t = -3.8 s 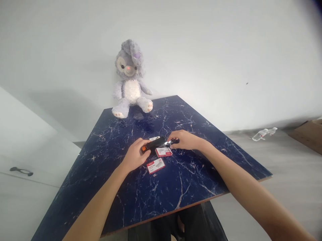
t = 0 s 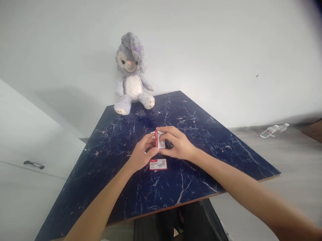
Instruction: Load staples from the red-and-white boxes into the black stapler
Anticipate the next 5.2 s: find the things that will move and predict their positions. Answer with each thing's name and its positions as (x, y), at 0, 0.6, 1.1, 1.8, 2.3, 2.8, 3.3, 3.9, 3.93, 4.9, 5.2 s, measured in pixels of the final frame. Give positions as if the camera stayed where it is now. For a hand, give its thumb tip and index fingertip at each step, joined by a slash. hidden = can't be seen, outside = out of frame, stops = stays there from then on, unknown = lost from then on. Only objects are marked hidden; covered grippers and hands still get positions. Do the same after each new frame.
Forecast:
red-and-white staple box: (160, 139) (155, 148) (152, 148) (154, 138) (155, 136) (154, 139) (160, 143) (156, 150) (158, 153) stops
red-and-white staple box: hidden hidden hidden hidden hidden hidden hidden hidden hidden (146, 144) (157, 148)
left hand: (157, 146)/(156, 135) (157, 150)/(155, 143) (155, 154)/(157, 142) (152, 144)/(154, 135) (149, 142)/(152, 135) (155, 144)/(153, 137) (160, 154)/(159, 136) (159, 155)/(159, 147) (159, 155)/(160, 147) (149, 150)/(146, 145) (158, 155)/(157, 147)
right hand: (159, 149)/(160, 141) (166, 134)/(163, 128) (164, 138)/(160, 134) (163, 135)/(164, 134) (163, 135)/(164, 136) (163, 138)/(161, 136) (163, 135)/(161, 136) (167, 131)/(165, 127) (167, 132)/(165, 128) (168, 131)/(165, 129) (168, 132)/(165, 132)

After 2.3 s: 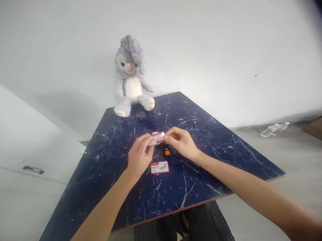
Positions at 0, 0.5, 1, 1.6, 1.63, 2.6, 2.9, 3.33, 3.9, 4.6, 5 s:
red-and-white staple box: (160, 168) (160, 168) (160, 168) (160, 168) (160, 168) (160, 168) (160, 168) (160, 168) (164, 177) (158, 148) (158, 148)
red-and-white staple box: (157, 139) (157, 141) (163, 145) (158, 153) (161, 157) stops
red-and-white staple box: hidden hidden hidden hidden hidden (148, 146) (158, 150) (160, 149) (161, 155) stops
left hand: (150, 145)/(153, 137) (157, 147)/(155, 139) (162, 156)/(161, 138) (161, 157)/(161, 149) (161, 157)/(162, 149) (151, 152)/(147, 148) (160, 158)/(159, 150) (160, 156)/(159, 138) (160, 194)/(175, 176) (160, 159)/(159, 146) (162, 160)/(153, 132)
right hand: (164, 138)/(166, 138) (165, 140)/(163, 138) (165, 137)/(163, 138) (169, 133)/(167, 129) (169, 133)/(167, 129) (170, 133)/(167, 131) (170, 134)/(166, 134) (171, 133)/(168, 133) (170, 135)/(166, 135) (170, 136)/(166, 135) (167, 138)/(164, 133)

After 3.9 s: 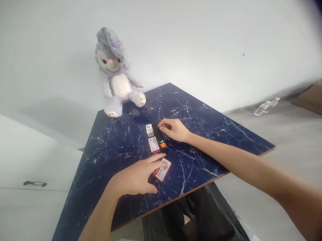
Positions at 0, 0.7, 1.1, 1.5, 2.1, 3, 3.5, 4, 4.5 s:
black stapler with orange tip: (160, 137) (160, 137) (160, 137) (160, 137) (159, 137) (160, 137) (159, 137) (180, 110) hidden
red-and-white staple box: (162, 169) (153, 143) (153, 142) (154, 144) (154, 144) (154, 144) (153, 145) (178, 116) hidden
red-and-white staple box: (154, 150) (154, 150) (154, 150) (154, 150) (154, 150) (154, 150) (154, 153) (180, 120) hidden
red-and-white staple box: (153, 144) (153, 144) (153, 144) (153, 144) (153, 144) (153, 144) (154, 151) (180, 119) hidden
small white box with black print: (149, 130) (149, 130) (149, 130) (149, 130) (146, 134) (147, 133) (150, 134) (173, 111) (181, 104)
left hand: (159, 186)/(171, 166) (156, 153)/(153, 140) (158, 153)/(145, 128) (145, 135)/(142, 125) (139, 133)/(141, 129) (143, 139)/(147, 134) (157, 157)/(147, 131) (183, 124)/(170, 107) (166, 121)/(160, 112)
right hand: (163, 128)/(159, 128) (162, 129)/(158, 129) (160, 131)/(157, 126) (158, 131)/(157, 128) (158, 132)/(157, 130) (158, 132)/(156, 130) (159, 131)/(157, 131) (181, 106)/(179, 109) (186, 99)/(184, 95)

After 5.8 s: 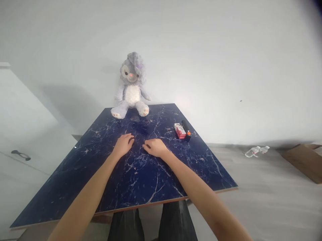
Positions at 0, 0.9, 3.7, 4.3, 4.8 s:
black stapler with orange tip: (186, 130) (186, 130) (96, 138) (98, 137) (93, 135)
red-and-white staple box: (181, 131) (181, 131) (98, 139) (97, 141) (93, 137)
small white box with black print: (177, 126) (177, 126) (102, 132) stops
left hand: (132, 141)/(134, 139) (132, 142)/(134, 139) (95, 138)/(98, 136) (97, 146)/(98, 139) (90, 140)/(90, 139)
right hand: (143, 147)/(147, 150) (152, 142)/(156, 149) (105, 135)/(109, 143) (118, 131)/(114, 130) (117, 133)/(116, 133)

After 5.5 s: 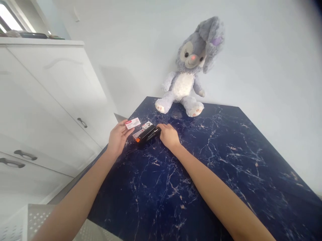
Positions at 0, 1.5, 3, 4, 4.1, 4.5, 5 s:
red-and-white staple box: (133, 123) (140, 130) (133, 122) hidden hidden hidden (125, 136)
red-and-white staple box: (138, 134) (138, 134) (138, 134) (138, 134) (138, 134) (137, 130) (157, 144)
left hand: (126, 124)/(129, 122) (135, 128)/(135, 127) (129, 126)/(128, 125) (138, 146)/(141, 134) (137, 145)/(142, 133) (135, 136)/(137, 131) (149, 141)/(149, 141)
right hand: (163, 131)/(157, 127) (152, 131)/(147, 129) (155, 131)/(156, 120) (155, 136)/(152, 125) (157, 135)/(155, 124) (159, 133)/(157, 124) (163, 129)/(163, 122)

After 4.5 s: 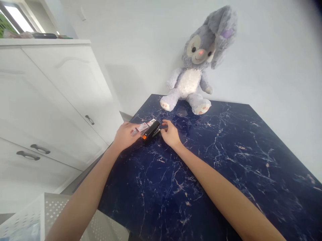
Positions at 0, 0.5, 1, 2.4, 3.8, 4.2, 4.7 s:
red-and-white staple box: hidden (131, 133) (136, 130) (153, 146) stops
red-and-white staple box: (142, 127) (162, 142) hidden (159, 135) stops
left hand: (140, 133)/(142, 129) (154, 139)/(154, 139) (137, 132)/(135, 127) (150, 151)/(153, 128) (148, 136)/(145, 126) (152, 133)/(150, 121) (156, 144)/(149, 117)
right hand: (164, 131)/(162, 122) (168, 127)/(168, 120) (150, 140)/(155, 141) (167, 132)/(163, 132) (160, 136)/(157, 129) (162, 134)/(162, 117) (190, 152)/(185, 141)

